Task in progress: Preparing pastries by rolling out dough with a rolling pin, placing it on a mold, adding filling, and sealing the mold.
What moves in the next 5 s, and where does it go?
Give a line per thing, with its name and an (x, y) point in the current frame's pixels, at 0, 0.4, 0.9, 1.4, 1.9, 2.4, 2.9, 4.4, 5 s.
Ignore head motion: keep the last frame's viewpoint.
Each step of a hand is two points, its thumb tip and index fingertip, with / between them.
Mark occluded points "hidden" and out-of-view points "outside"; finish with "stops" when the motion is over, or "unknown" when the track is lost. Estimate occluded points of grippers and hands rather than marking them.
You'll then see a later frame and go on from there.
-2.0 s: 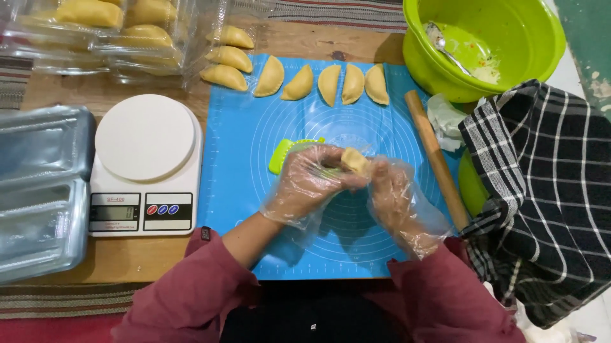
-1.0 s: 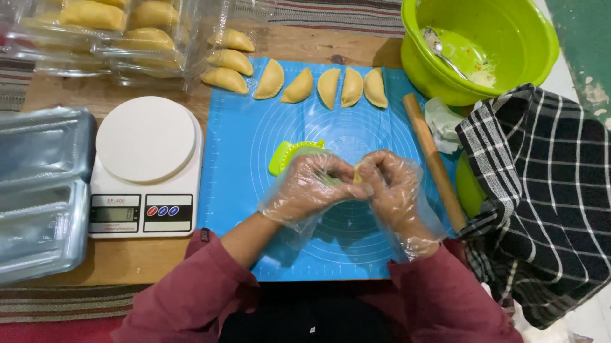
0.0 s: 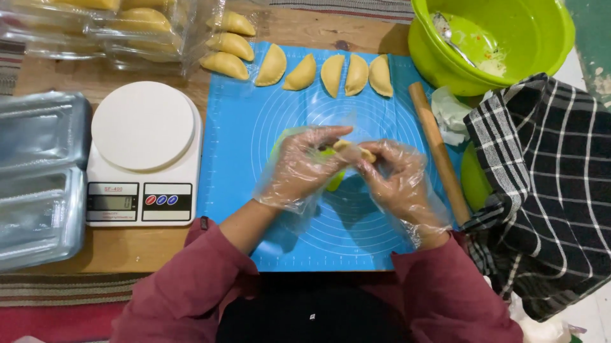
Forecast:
piece of dough: (353, 152) (362, 155) (358, 171) (358, 161) (356, 161) (344, 162) stops
wooden rolling pin: (440, 154) (440, 154) (440, 154) (440, 154) (440, 154) (433, 140) (428, 131) (368, 173) (367, 155)
green pastry mold: (304, 157) (304, 157) (304, 157) (304, 157) (308, 160) (256, 145) (240, 140) stops
left hand: (363, 154)/(353, 132) (359, 161)/(352, 160) (363, 170)/(357, 162) (353, 157)/(346, 152) (299, 137)/(296, 132) (243, 109)/(239, 121) (315, 116)/(316, 95) (339, 144)/(336, 110) (334, 124)/(331, 82)
right hand: (355, 158)/(356, 147) (354, 158)/(356, 151) (361, 163)/(366, 160) (359, 168)/(368, 154) (365, 152)/(368, 145) (408, 134)/(415, 124) (420, 145)/(428, 110) (378, 155)/(363, 123) (380, 136)/(374, 117)

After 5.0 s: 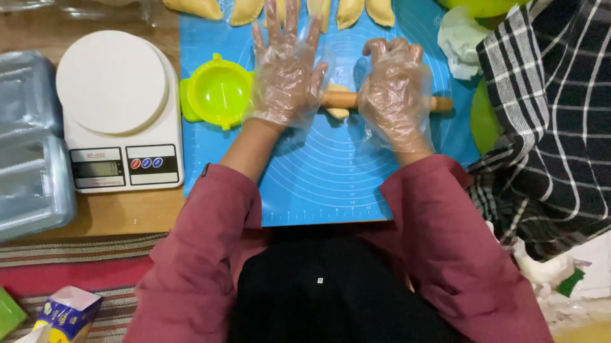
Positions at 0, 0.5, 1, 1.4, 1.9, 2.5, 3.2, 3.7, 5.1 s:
piece of dough: (337, 101) (336, 92) (340, 74) (339, 94) (343, 113) (346, 129) (342, 142) (345, 112) (341, 118)
wooden rolling pin: (365, 101) (357, 85) (358, 76) (359, 89) (362, 112) (363, 127) (363, 145) (365, 115) (358, 115)
left hand: (326, 66)/(319, 14) (325, 44)/(309, 1) unknown
right hand: (379, 77)/(371, 54) (374, 54)/(379, 28) (360, 23)/(387, 26) (362, 51)/(385, 25) (370, 86)/(374, 69) (370, 107)/(378, 101) (366, 150)/(371, 139) (370, 89)/(373, 119) (350, 100)/(347, 95)

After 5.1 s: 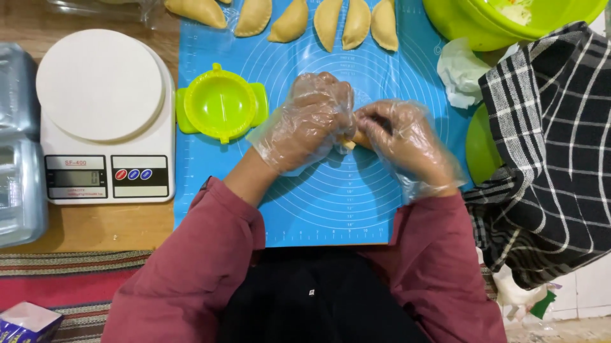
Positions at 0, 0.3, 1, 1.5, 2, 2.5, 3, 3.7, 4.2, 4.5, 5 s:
piece of dough: (347, 143) (348, 125) (349, 119) (356, 112) (352, 132) (347, 134) (347, 134) (347, 134) (347, 134) (354, 132) (356, 129)
wooden rolling pin: (366, 141) (370, 129) (382, 115) (382, 107) (421, 81) (359, 119) (366, 131) (369, 133) (367, 127) (368, 122) (369, 118)
left hand: (360, 114)/(348, 122) (338, 108)/(334, 112) (319, 95)/(311, 92) (355, 114)/(350, 101) (345, 123)/(347, 105) (311, 44)/(304, 18) (347, 105)/(337, 86) (342, 97)/(345, 64) (333, 82)/(344, 33) (336, 76)/(343, 28) (337, 74)/(336, 27)
right hand: (354, 123)/(351, 117) (372, 108)/(368, 111) (378, 124)/(375, 108) (379, 124)/(373, 104) (418, 81)/(406, 80) (354, 128)/(356, 95) (359, 144)/(348, 112) (398, 109)/(395, 87) (401, 111)/(391, 77) (396, 108)/(388, 90) (396, 107)/(391, 98)

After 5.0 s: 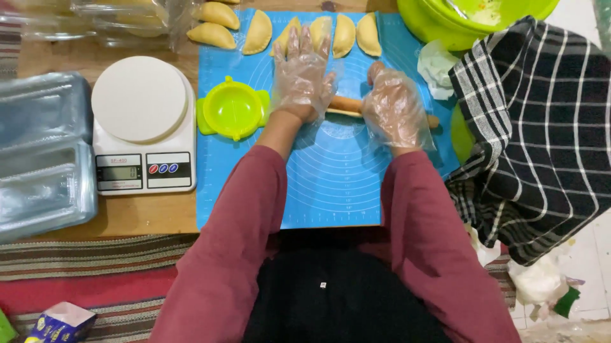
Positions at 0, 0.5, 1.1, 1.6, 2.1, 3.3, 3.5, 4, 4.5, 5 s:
piece of dough: (345, 110) (347, 127) (349, 136) (351, 111) (352, 92) (343, 111) (340, 109) (340, 103) (330, 106) (345, 109)
wooden rolling pin: (362, 108) (361, 126) (362, 138) (367, 111) (371, 96) (362, 109) (361, 109) (353, 102) (358, 95) (363, 92)
left hand: (332, 73)/(328, 34) (333, 100)/(332, 70) (331, 124)/(330, 95) (340, 74)/(332, 40) (322, 68)/(329, 66) (333, 83)/(331, 52) (333, 82)/(331, 52) (330, 103)/(306, 102) (310, 82)/(309, 77) (311, 87)/(314, 75)
right hand: (383, 95)/(378, 87) (382, 113)/(377, 115) (378, 126)/(372, 123) (394, 90)/(382, 83) (398, 71)/(392, 67) (360, 124)/(360, 120) (360, 112)/(358, 119) (345, 112)/(339, 105) (331, 122)/(341, 131) (381, 106)/(371, 83)

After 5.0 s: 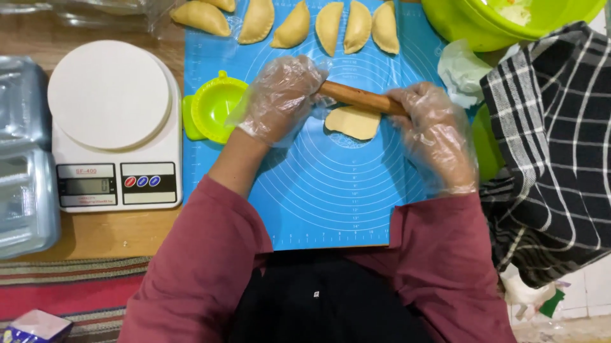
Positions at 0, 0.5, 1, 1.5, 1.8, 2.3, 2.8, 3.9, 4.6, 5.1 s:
piece of dough: (353, 122) (353, 122) (353, 122) (359, 111) (357, 102) (361, 96) (359, 128) (368, 142) (361, 135) (359, 118)
wooden rolling pin: (377, 102) (380, 117) (373, 113) (375, 106) (375, 97) (377, 94) (373, 116) (381, 143) (373, 134) (372, 139)
left hand: (317, 92)/(321, 78) (356, 107)/(352, 62) (337, 80)/(340, 43) (333, 67)/(336, 26) (330, 60)/(330, 22) (335, 55)/(332, 8) (336, 84)/(340, 45) (333, 125)/(338, 94) (345, 150)/(343, 98) (345, 114)/(340, 114)
right hand: (397, 120)/(388, 94) (391, 113)/(384, 106) (398, 81)/(399, 86) (396, 75)/(395, 79) (395, 65)/(395, 69) (393, 60)/(393, 67) (381, 114)/(383, 107) (385, 144)/(386, 140) (364, 134)/(365, 119) (359, 108)/(358, 104)

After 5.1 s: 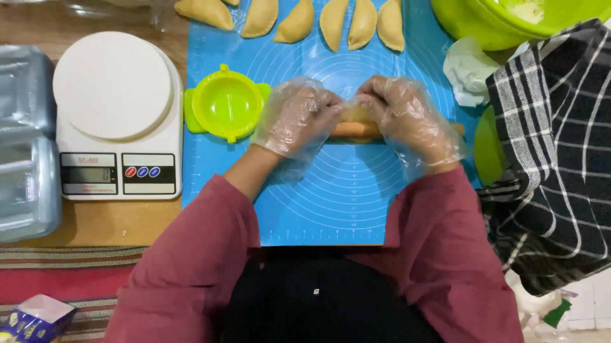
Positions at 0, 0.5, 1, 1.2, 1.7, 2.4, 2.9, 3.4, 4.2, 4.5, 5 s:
piece of dough: (354, 113) (358, 115) (358, 104) (359, 118) (351, 125) (351, 125) (351, 125) (351, 125) (351, 125) (351, 125) (365, 149)
wooden rolling pin: (367, 131) (367, 131) (367, 131) (367, 131) (365, 176) (376, 131) (369, 123) (367, 105) (369, 101) (372, 111) (376, 123)
left hand: (343, 110)/(338, 110) (345, 103)/(345, 102) (329, 113)/(343, 99) (337, 121)/(342, 118) (319, 79)/(315, 70) (338, 119)/(347, 77) (338, 88)/(332, 38) (331, 50)/outside (335, 53)/(324, 4) (342, 71)/(336, 23) (348, 97)/(341, 47)
right hand: (357, 104)/(356, 100) (370, 106)/(368, 115) (367, 88)/(375, 76) (359, 89)/(357, 83) (367, 191)/(366, 157) (368, 136)/(365, 119) (387, 75)/(399, 65) (398, 41)/(411, 41) (387, 43)/(424, 35) (391, 55)/(397, 49) (391, 79)/(399, 66)

